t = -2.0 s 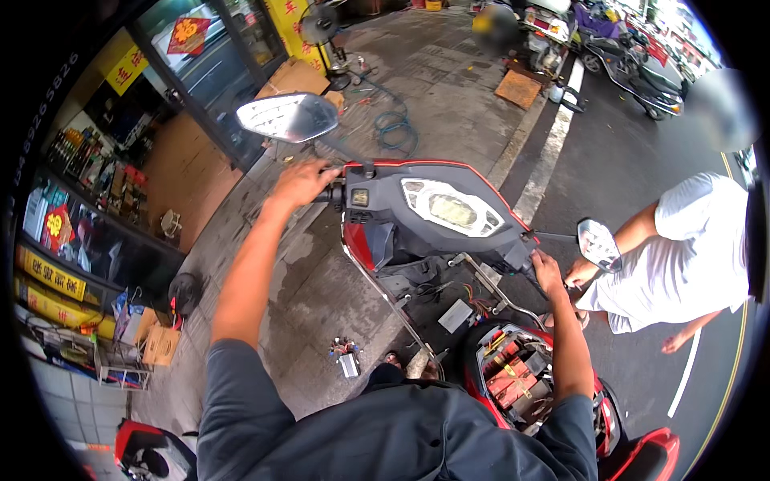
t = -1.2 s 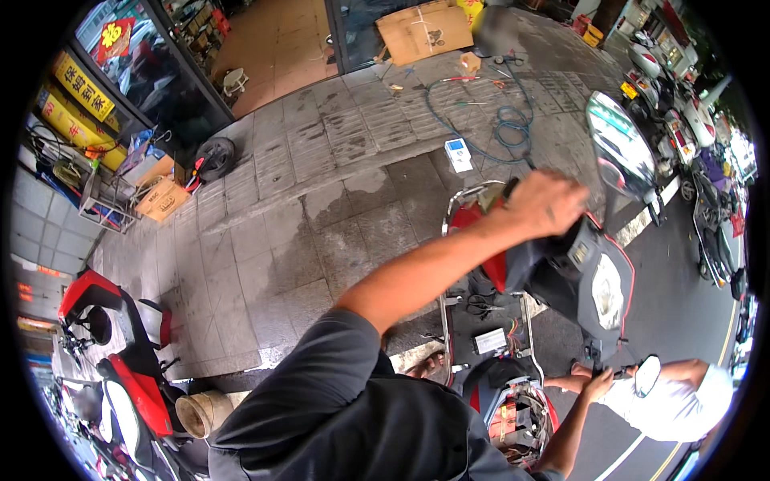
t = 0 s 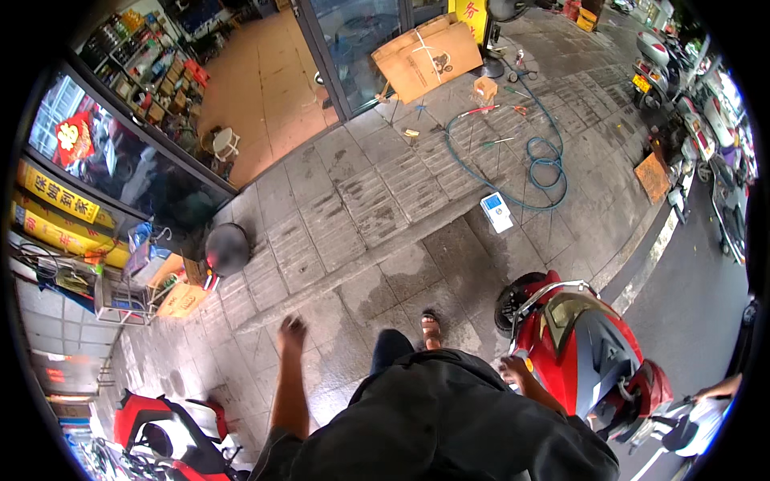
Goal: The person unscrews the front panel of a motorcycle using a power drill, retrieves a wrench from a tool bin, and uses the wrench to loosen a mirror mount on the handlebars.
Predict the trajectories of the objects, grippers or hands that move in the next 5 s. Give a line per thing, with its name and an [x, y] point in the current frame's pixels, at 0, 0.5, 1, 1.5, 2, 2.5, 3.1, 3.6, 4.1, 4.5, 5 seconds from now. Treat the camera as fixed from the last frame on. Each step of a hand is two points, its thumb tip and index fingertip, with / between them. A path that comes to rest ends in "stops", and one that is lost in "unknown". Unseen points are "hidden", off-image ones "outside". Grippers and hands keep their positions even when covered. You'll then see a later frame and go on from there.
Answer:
left hand: [285, 321]/[290, 317] [287, 320]/[288, 323] [242, 151]/[247, 154] [224, 109]/[231, 109] [204, 76]/[211, 75] [221, 133]/[222, 136] [237, 85]/[238, 88] [247, 73]/[248, 75] [270, 48]/[271, 50] [301, 34]/[302, 37] [292, 54]/[293, 57]
right hand: [498, 371]/[498, 367] [418, 211]/[421, 216] [389, 196]/[392, 199] [225, 101]/[221, 94] [312, 118]/[317, 116] [285, 83]/[289, 87] [307, 94]/[306, 95] [313, 44]/[316, 46] [289, 70]/[289, 72] [261, 76]/[261, 80] [249, 96]/[250, 99]

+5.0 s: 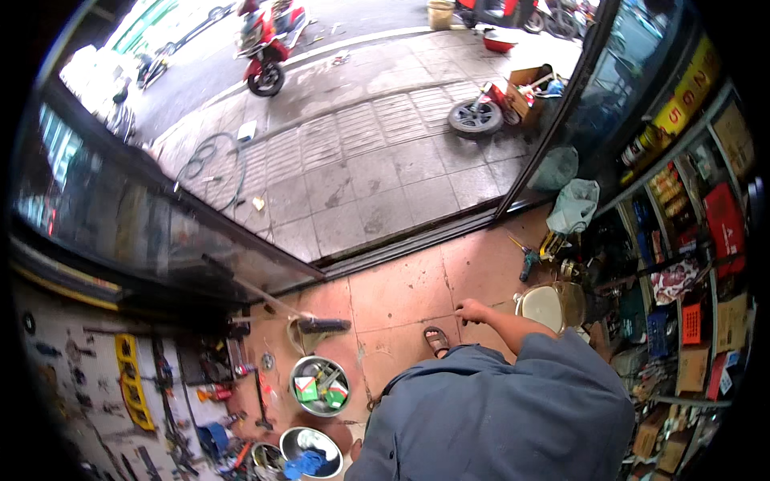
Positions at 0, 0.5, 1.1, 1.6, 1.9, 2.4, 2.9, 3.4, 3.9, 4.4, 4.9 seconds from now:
left hand: [355, 439]/[359, 436] [318, 337]/[318, 332] [323, 205]/[325, 204] [347, 223]/[348, 220] [366, 259]/[364, 259] [495, 321]/[492, 322] [485, 258]/[483, 256] [482, 262]/[480, 262] [514, 193]/[510, 193] [544, 84]/[540, 71] [556, 67]/[551, 56]
right hand: [455, 314]/[456, 314] [488, 285]/[488, 287] [490, 220]/[492, 225] [435, 94]/[436, 98] [397, 107]/[398, 112] [310, 190]/[313, 191] [325, 240]/[325, 244] [322, 201]/[321, 203] [342, 269]/[344, 268] [550, 359]/[545, 359] [537, 269]/[534, 273]

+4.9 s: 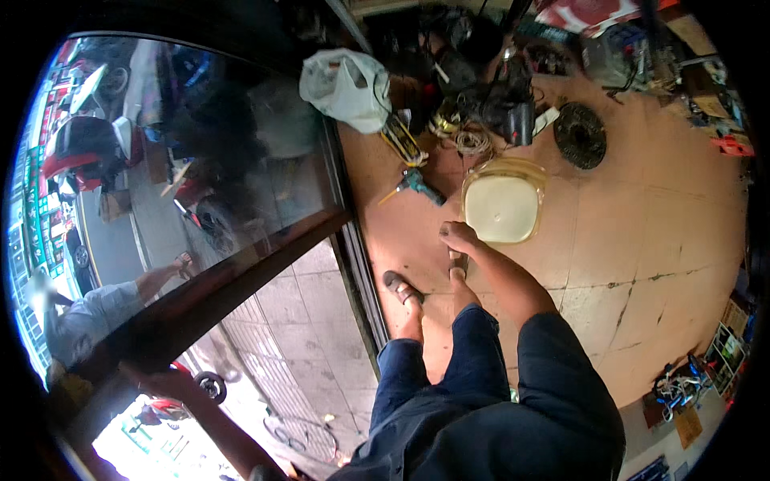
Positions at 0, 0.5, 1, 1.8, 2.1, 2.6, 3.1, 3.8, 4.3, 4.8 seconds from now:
teal cordless drill with yellow bit: [419, 184] [419, 184] [420, 181] [350, 356] [304, 396] [264, 441] [231, 447] [212, 444] [183, 432] [165, 425]
left hand: [143, 379]/[130, 371] [112, 374]/[102, 361] [108, 384]/[101, 368] [178, 299]/[161, 297] [257, 372]/[236, 360] [270, 444]/[266, 428] [248, 445]/[245, 440] [225, 443]/[223, 438] [200, 432]/[194, 424] [175, 423]/[174, 423]
right hand: [442, 231]/[446, 231] [431, 207]/[434, 202] [433, 196]/[437, 192] [381, 351]/[377, 342] [334, 391]/[323, 382] [275, 440]/[272, 423] [241, 441]/[239, 429] [219, 440]/[214, 430] [191, 430]/[185, 422] [172, 419]/[167, 413]

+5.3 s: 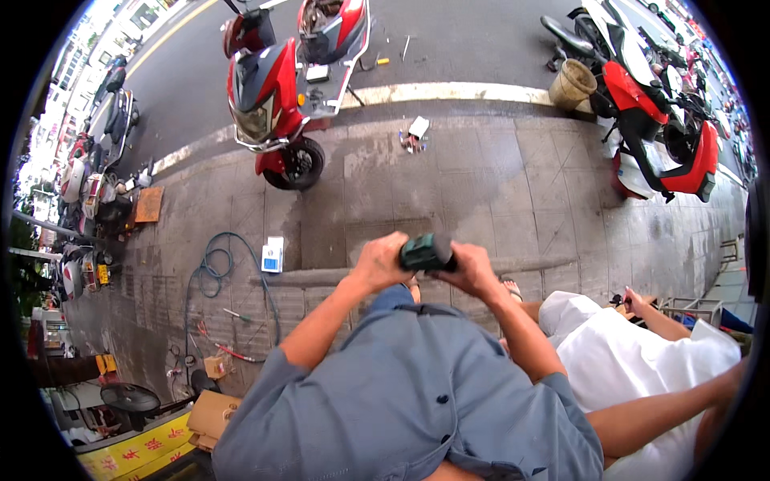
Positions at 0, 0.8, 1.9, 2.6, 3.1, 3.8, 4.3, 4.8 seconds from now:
teal cordless drill with yellow bit: [426, 254] [420, 97] [308, 23] [306, 25] [306, 22] [307, 21] [314, 24] [315, 23]
left hand: [413, 268]/[406, 251] [378, 99]/[375, 85] [267, 56]/[270, 56] [265, 57]/[268, 58] [257, 63]/[260, 65] [264, 53]/[263, 59] stops
right hand: [433, 274]/[445, 253] [418, 106]/[417, 101] [309, 24]/[307, 29] [309, 25]/[307, 29] [309, 23]/[305, 26] [312, 21]/[308, 26] [317, 24]/[313, 27] [319, 24]/[314, 27]

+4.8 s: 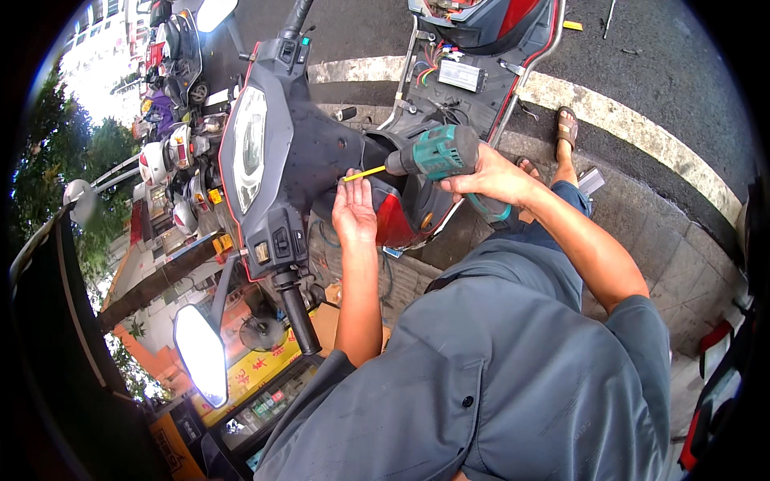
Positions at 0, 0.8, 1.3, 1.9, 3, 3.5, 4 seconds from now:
teal cordless drill with yellow bit: [442, 155] [410, 189] [406, 189] [376, 179] [403, 171] [489, 90] [393, 64]
left hand: [339, 186]/[345, 176] [307, 221]/[312, 207] [310, 225]/[311, 208] [307, 232]/[314, 218] [313, 223]/[317, 209] [347, 143]/[349, 133] [323, 92]/[333, 84]
right hand: [449, 184]/[438, 173] [426, 222]/[408, 197] [424, 220]/[408, 192] [407, 207]/[390, 181] [428, 209]/[407, 176] [489, 128]/[474, 88] [403, 86]/[400, 73]

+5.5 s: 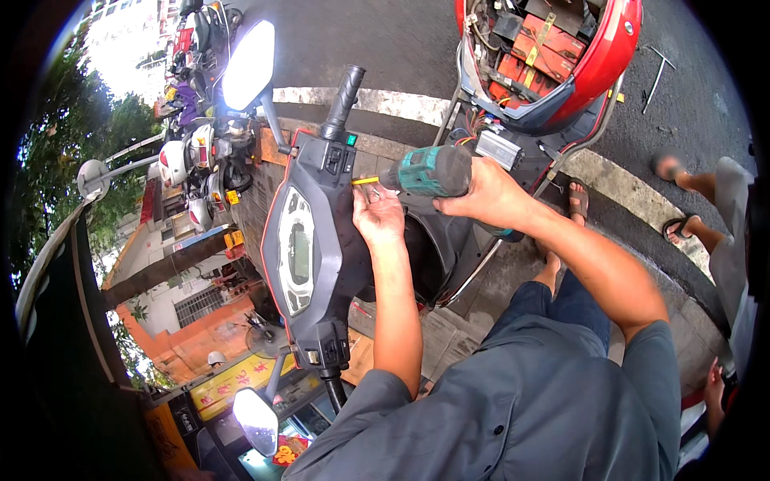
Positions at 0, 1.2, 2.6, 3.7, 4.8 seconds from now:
teal cordless drill with yellow bit: [432, 173] [506, 183] [452, 256] [479, 251] [632, 246]
left hand: [353, 189]/[358, 181] [404, 217]/[407, 207] [385, 239]/[396, 240] [384, 228]/[390, 210] [499, 137]/[509, 137]
right hand: [445, 205]/[438, 177] [504, 212]/[496, 193] [453, 278]/[454, 246] [484, 266]/[478, 233] [619, 255]/[622, 248]

